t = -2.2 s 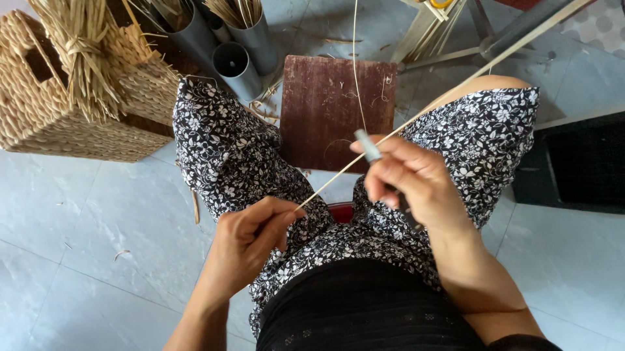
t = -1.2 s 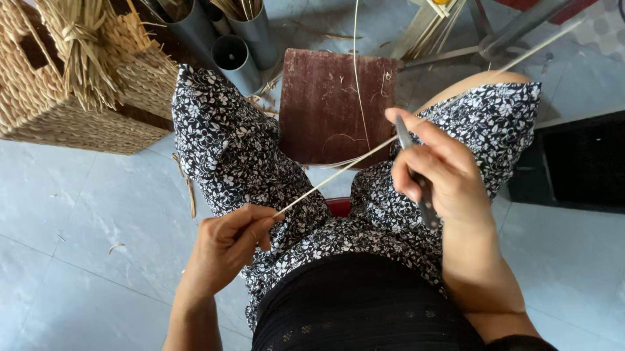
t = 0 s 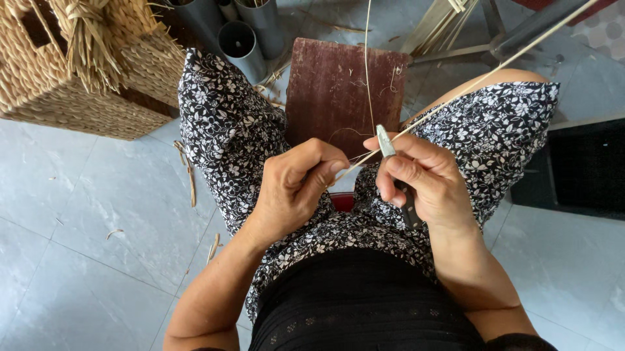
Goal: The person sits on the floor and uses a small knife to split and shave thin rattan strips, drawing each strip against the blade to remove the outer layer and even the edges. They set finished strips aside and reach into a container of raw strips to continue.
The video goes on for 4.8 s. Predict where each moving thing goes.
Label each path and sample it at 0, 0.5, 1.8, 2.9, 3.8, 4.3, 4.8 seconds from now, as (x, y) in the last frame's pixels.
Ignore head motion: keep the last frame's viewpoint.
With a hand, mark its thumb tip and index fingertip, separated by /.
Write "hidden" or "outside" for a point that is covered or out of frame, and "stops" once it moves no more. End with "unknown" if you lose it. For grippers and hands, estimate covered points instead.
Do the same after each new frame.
small black-handled knife: (398, 177) (424, 159) (451, 143) (417, 157) (405, 166) (428, 158) (422, 162)
thin pale rattan strip: (469, 89) (425, 118) (430, 111) (414, 117) (368, 144) (353, 157) (349, 162)
left hand: (337, 162)/(338, 165) (186, 116)/(189, 119) (159, 161)/(158, 162) (178, 127)/(179, 119) (303, 188)/(315, 187) (289, 195)/(300, 193) (285, 199)/(295, 199)
right hand: (396, 156)/(374, 143) (426, 136)/(406, 117) (460, 119)/(446, 98) (419, 134)/(401, 114) (398, 144)/(378, 127) (427, 134)/(409, 113) (423, 141)/(405, 125)

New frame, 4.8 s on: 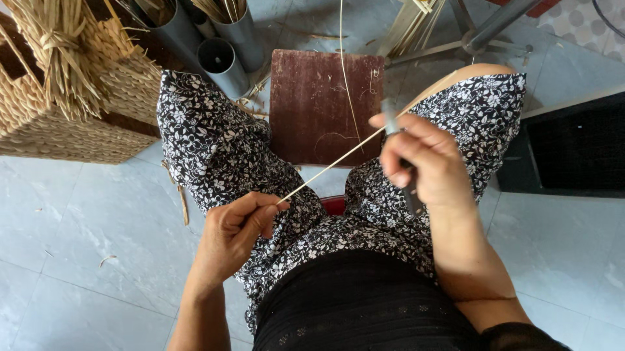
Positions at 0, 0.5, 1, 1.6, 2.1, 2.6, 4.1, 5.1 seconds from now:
small black-handled knife: (402, 158) (367, 185) (361, 177) (377, 178) (345, 190) (427, 130) (367, 169) (383, 153)
thin pale rattan strip: (332, 164) (398, 102) (430, 85) (417, 84) (417, 90) (420, 96) (207, 127) (410, 95)
left hand: (273, 207)/(283, 205) (297, 187)/(308, 183) (297, 188)/(308, 184) (302, 182)/(312, 176) (302, 188)/(311, 183) (292, 192)/(301, 189) (186, 135)/(187, 127) (300, 174)/(304, 164)
right hand: (402, 137)/(383, 123) (370, 167)/(350, 142) (353, 161)/(334, 147) (377, 153)/(360, 126) (337, 178)/(318, 159) (419, 112)/(405, 88) (358, 156)/(336, 130) (374, 138)/(363, 111)

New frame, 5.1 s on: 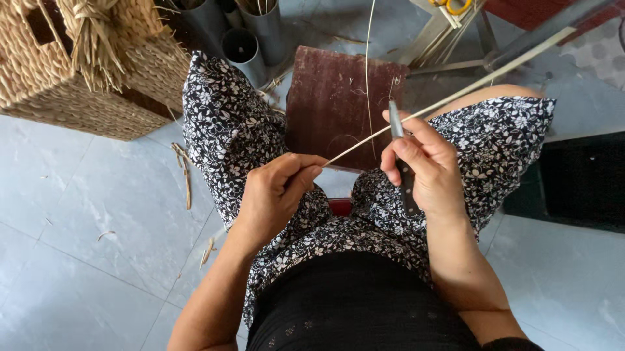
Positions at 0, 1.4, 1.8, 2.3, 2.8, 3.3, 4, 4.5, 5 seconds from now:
small black-handled knife: (402, 159) (414, 161) (441, 152) (475, 144) (477, 154) (375, 177) (451, 151) (390, 165) (470, 132)
thin pale rattan strip: (437, 104) (348, 162) (329, 173) (320, 177) (303, 158) (322, 172) (301, 179) (315, 178) (309, 179)
left hand: (318, 170)/(322, 161) (280, 205)/(282, 200) (264, 209)/(269, 203) (246, 209)/(250, 203) (251, 202)/(255, 195) (290, 198)/(297, 190) (279, 195)/(287, 192) (293, 195)/(301, 192) (285, 196)/(294, 194)
right hand: (396, 143)/(387, 115) (412, 144)/(403, 120) (441, 133)/(431, 109) (491, 118)/(484, 95) (491, 127)/(485, 96) (368, 160)/(353, 146) (453, 129)/(443, 98) (387, 149)/(386, 120) (481, 110)/(499, 85)

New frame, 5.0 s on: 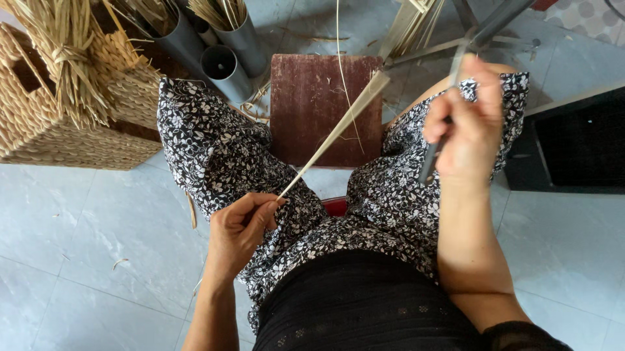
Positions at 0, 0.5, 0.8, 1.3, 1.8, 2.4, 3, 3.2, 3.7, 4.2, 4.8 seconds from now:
small black-handled knife: (443, 115) (407, 144) (410, 134) (380, 165) (397, 148) (342, 182) (433, 124) (444, 128) (372, 162) (398, 142) (393, 161)
thin pale rattan strip: (293, 183) (297, 190) (292, 193) (302, 179) (302, 187) (328, 160) (318, 174) (301, 166) (339, 148) (336, 155) (310, 153)
left hand: (272, 203)/(281, 200) (276, 208)/(282, 203) (274, 208)/(280, 203) (281, 198)/(288, 194) (282, 204)/(287, 200) (300, 189)/(305, 186) (287, 199)/(293, 195) (281, 192)/(287, 188) (298, 191)/(305, 186) (289, 199)/(295, 194) (283, 187)/(291, 181)
right hand: (451, 92)/(465, 64) (399, 129)/(404, 76) (408, 121)/(405, 87) (380, 149)/(368, 115) (394, 130)/(380, 114) (337, 176)/(319, 153) (438, 99)/(425, 80) (447, 101)/(434, 77) (359, 148)/(343, 135) (393, 126)/(377, 111) (390, 142)/(377, 118)

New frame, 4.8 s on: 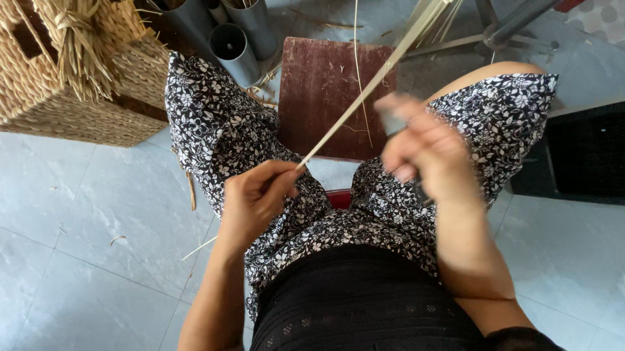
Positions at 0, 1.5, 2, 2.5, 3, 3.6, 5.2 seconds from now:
small black-handled knife: (407, 156) (348, 173) (365, 170) (439, 121) (349, 176) (423, 135) (461, 84)
thin pale rattan strip: (322, 142) (335, 146) (344, 142) (359, 134) (347, 138) (354, 139) hidden
left hand: (292, 175)/(300, 170) (314, 172)/(320, 161) (308, 178)/(312, 172) (282, 188)/(288, 180) (311, 172)/(315, 162) (282, 190)/(287, 182) unknown
right hand: (407, 136)/(394, 110) (339, 167)/(323, 145) (356, 155)/(338, 145) (436, 101)/(426, 75) (338, 164)/(320, 154) (426, 112)/(413, 94) (456, 61)/(442, 49)

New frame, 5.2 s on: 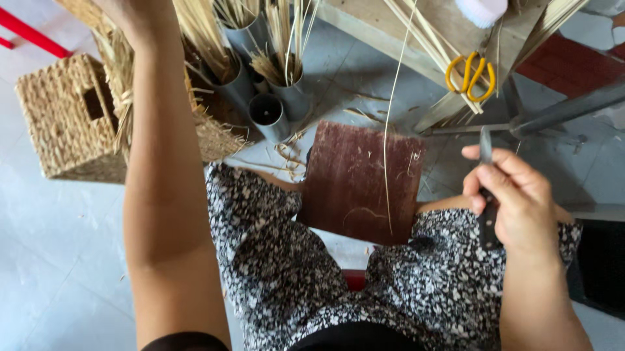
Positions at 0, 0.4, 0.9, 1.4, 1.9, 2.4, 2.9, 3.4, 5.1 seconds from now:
small black-handled knife: (487, 189) (480, 215) (481, 221) (477, 224) (472, 233) (466, 238) (462, 236) stops
right hand: (484, 168)/(471, 153) (473, 198)/(456, 185) (476, 207)/(458, 193) (470, 209)/(453, 195) (464, 220)/(446, 206) (457, 225)/(440, 213) (453, 224)/(436, 212) (451, 223)/(435, 212) (447, 225)/(431, 213)

